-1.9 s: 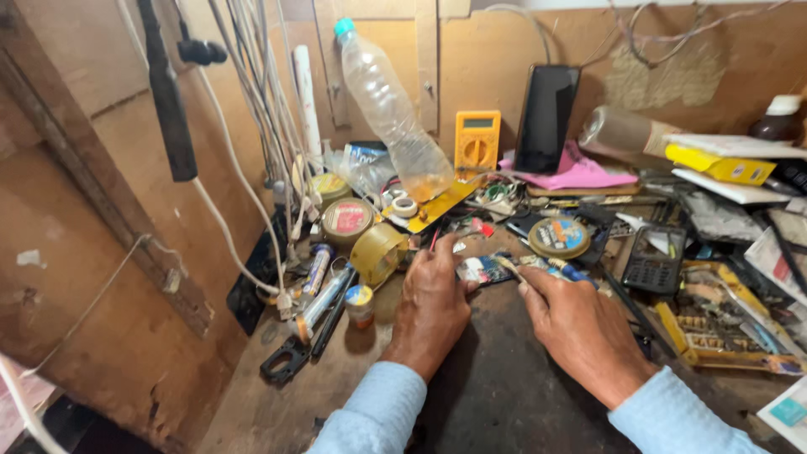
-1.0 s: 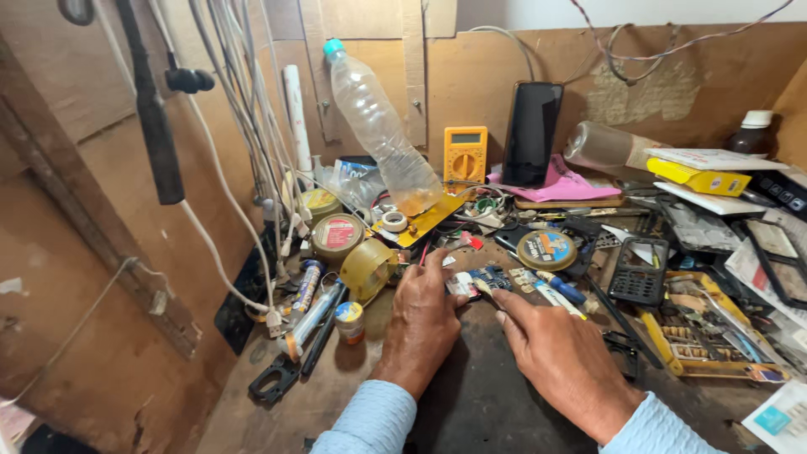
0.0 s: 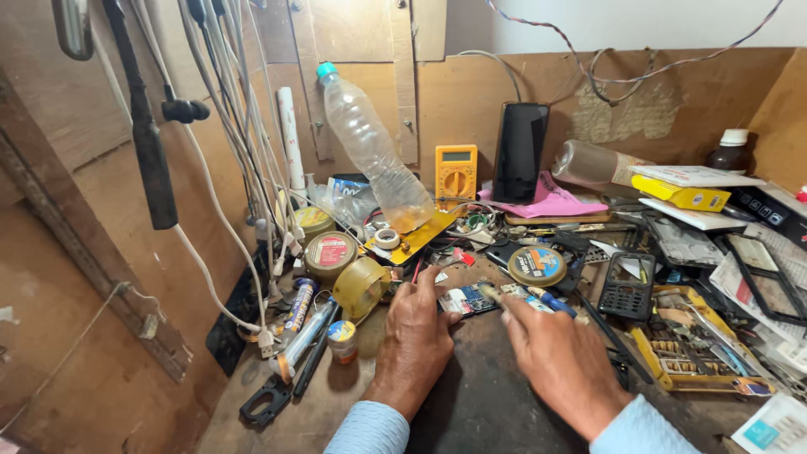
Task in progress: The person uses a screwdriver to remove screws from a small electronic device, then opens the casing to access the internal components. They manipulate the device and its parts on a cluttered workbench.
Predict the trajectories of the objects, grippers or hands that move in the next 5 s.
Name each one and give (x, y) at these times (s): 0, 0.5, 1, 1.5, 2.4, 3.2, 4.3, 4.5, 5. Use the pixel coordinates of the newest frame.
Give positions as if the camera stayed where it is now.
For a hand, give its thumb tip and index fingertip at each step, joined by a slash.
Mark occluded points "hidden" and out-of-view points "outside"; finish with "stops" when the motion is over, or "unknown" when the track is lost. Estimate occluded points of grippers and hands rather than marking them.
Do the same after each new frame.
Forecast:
small cleaning toothbrush: (502, 303) (496, 307) (482, 319) (499, 314) (490, 305) (520, 301) (521, 301) (496, 308) (505, 308)
right hand: (504, 321)/(498, 298) (500, 332)/(498, 308) (491, 335)/(483, 308) (491, 314)/(487, 298) (500, 328)/(489, 302) (518, 306)/(505, 289) (521, 311)/(508, 287) (501, 324)/(495, 301) (509, 320)/(506, 299)

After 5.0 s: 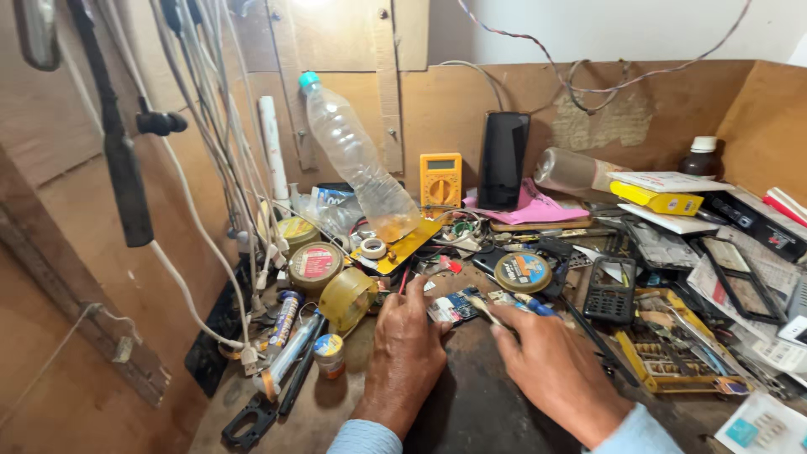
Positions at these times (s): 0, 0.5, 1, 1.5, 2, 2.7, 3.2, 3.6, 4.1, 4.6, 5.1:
blue phone circuit board with screen: (455, 306) (456, 306) (455, 308) (449, 310) (453, 307) (453, 303) (441, 295) (441, 295) (450, 307) stops
small cleaning toothbrush: (492, 315) (502, 324) (490, 300) (476, 303) (475, 319) (498, 325) (502, 325) (501, 325) (488, 305) (480, 302) (467, 313)
left hand: (443, 324)/(424, 277) (441, 327)/(425, 279) (441, 327)/(423, 280) (441, 328)/(420, 279) (436, 326)/(420, 278) (440, 316)/(429, 284) (420, 271)/(412, 287) (444, 320)/(424, 287) (443, 322)/(419, 273) stops
right hand: (496, 327)/(493, 306) (516, 338)/(509, 323) (502, 316)/(488, 299) (483, 315)/(472, 294) (482, 332)/(464, 308) (504, 338)/(500, 309) (500, 334)/(502, 311) (505, 338)/(504, 312) (490, 320)/(488, 300) (482, 320)/(462, 293) (473, 323)/(464, 304)

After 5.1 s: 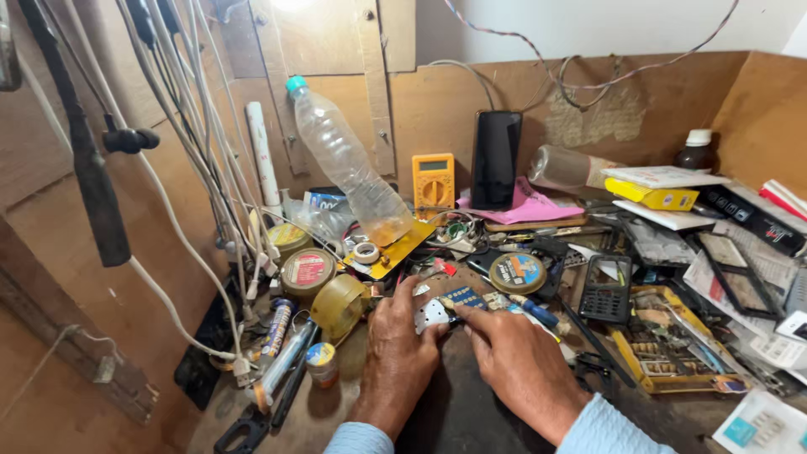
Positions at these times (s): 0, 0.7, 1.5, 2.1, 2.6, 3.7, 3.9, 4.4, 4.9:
small cleaning toothbrush: (464, 314) (481, 320) (476, 318) (486, 305) (474, 298) (479, 316) (469, 305) (485, 299) (469, 316)
right hand: (470, 324)/(461, 305) (492, 334)/(474, 306) (481, 332)/(466, 302) (491, 326)/(478, 307) (476, 315)/(466, 295) (481, 330)/(467, 304) (480, 324)/(468, 306) (484, 317)/(475, 298) (480, 333)/(470, 310)

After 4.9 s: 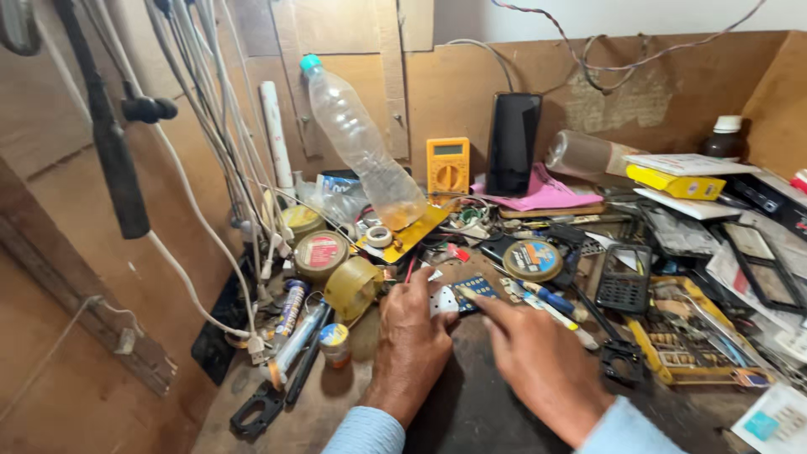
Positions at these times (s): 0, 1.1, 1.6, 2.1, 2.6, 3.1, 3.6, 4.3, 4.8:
small cleaning toothbrush: (480, 303) (499, 293) (495, 287) (487, 283) (494, 287) (503, 293) (497, 287) (479, 301) (473, 296)
right hand: (491, 319)/(482, 297) (501, 315)/(493, 293) (492, 305)/(483, 281) (489, 301)/(476, 276) (492, 303)/(487, 287) (502, 312)/(495, 294) (496, 307)/(483, 282) (486, 311)/(477, 288) (477, 305)/(465, 279)

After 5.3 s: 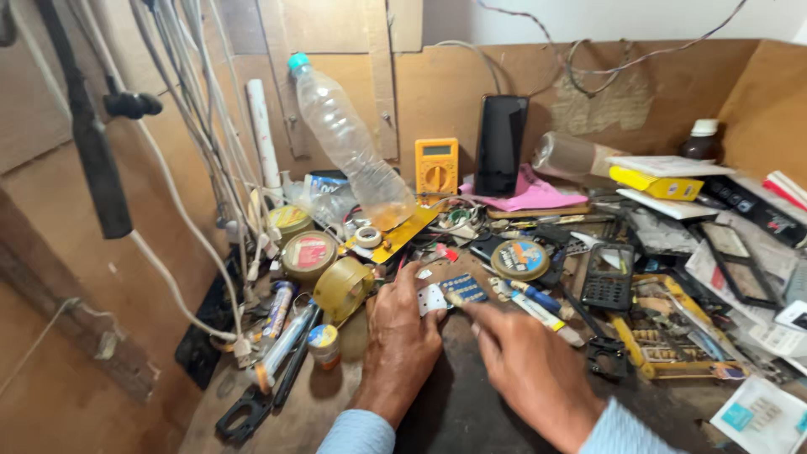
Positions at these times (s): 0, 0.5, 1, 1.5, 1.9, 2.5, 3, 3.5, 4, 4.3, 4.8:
blue phone circuit board with screen: (449, 294) (448, 294) (447, 295) (445, 295) (442, 298) (443, 297) (447, 298) (440, 299) (445, 291) (450, 285) (465, 290)
small cleaning toothbrush: (469, 309) (476, 309) (485, 306) (483, 289) (468, 291) (478, 291) (471, 311) (463, 291) (513, 280) (512, 282) (497, 266)
white keypad dome sheet: (431, 299) (430, 299) (429, 299) (427, 300) (428, 299) (428, 300) (427, 302) (426, 302) (426, 294) (428, 287) (442, 287)
left hand: (436, 312)/(418, 264) (437, 315)/(416, 267) (436, 316)/(412, 268) (434, 310)/(411, 263) (436, 313)/(411, 266) (435, 310)/(411, 264) (432, 316)/(412, 274) (435, 315)/(413, 272) (433, 308)/(417, 262) (434, 300)/(419, 253) (451, 306)/(447, 246)
right hand: (479, 323)/(468, 299) (483, 321)/(471, 297) (490, 318)/(477, 294) (482, 306)/(470, 287) (472, 308)/(460, 282) (477, 305)/(470, 288) (474, 322)/(461, 297) (467, 304)/(462, 292) (536, 298)/(532, 272) (522, 301)/(530, 274) (501, 283)/(495, 277)

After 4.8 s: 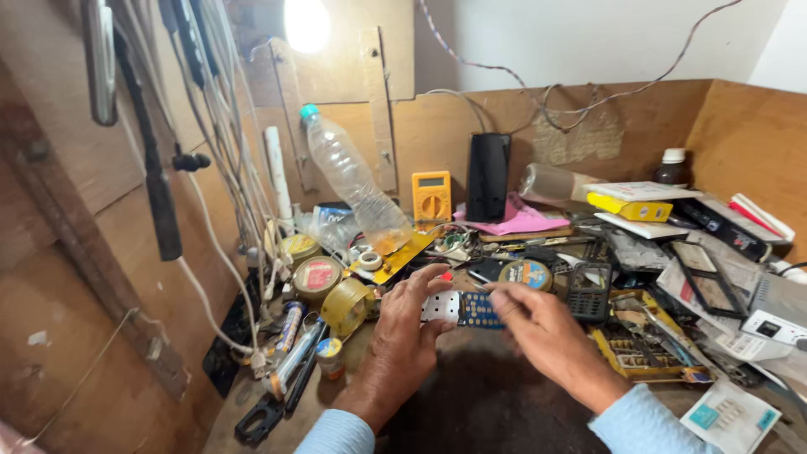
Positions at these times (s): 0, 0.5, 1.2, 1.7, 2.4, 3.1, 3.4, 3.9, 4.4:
blue phone circuit board with screen: (462, 309) (454, 291) (439, 296) (440, 297) (439, 296) (439, 297) (437, 297) (433, 291) (436, 288)
white keypad dome sheet: (440, 306) (435, 276) (432, 275) (433, 276) (432, 276) (435, 269) (443, 257) (456, 305) (449, 307)
left hand: (447, 323)/(441, 267) (451, 302)/(433, 278) (439, 307)/(432, 283) (441, 309)/(433, 284) (441, 310)/(435, 285) (440, 310)/(431, 286) (440, 308)/(430, 286) (433, 308)/(423, 277) (430, 313)/(423, 276)
right hand: (495, 302)/(491, 297) (476, 303)/(472, 293) (434, 285)/(454, 279) (435, 288)/(455, 280) (436, 282)/(448, 280) (437, 267)/(438, 279) (447, 255)/(450, 265) (467, 302)/(468, 307) (460, 308)/(466, 312)

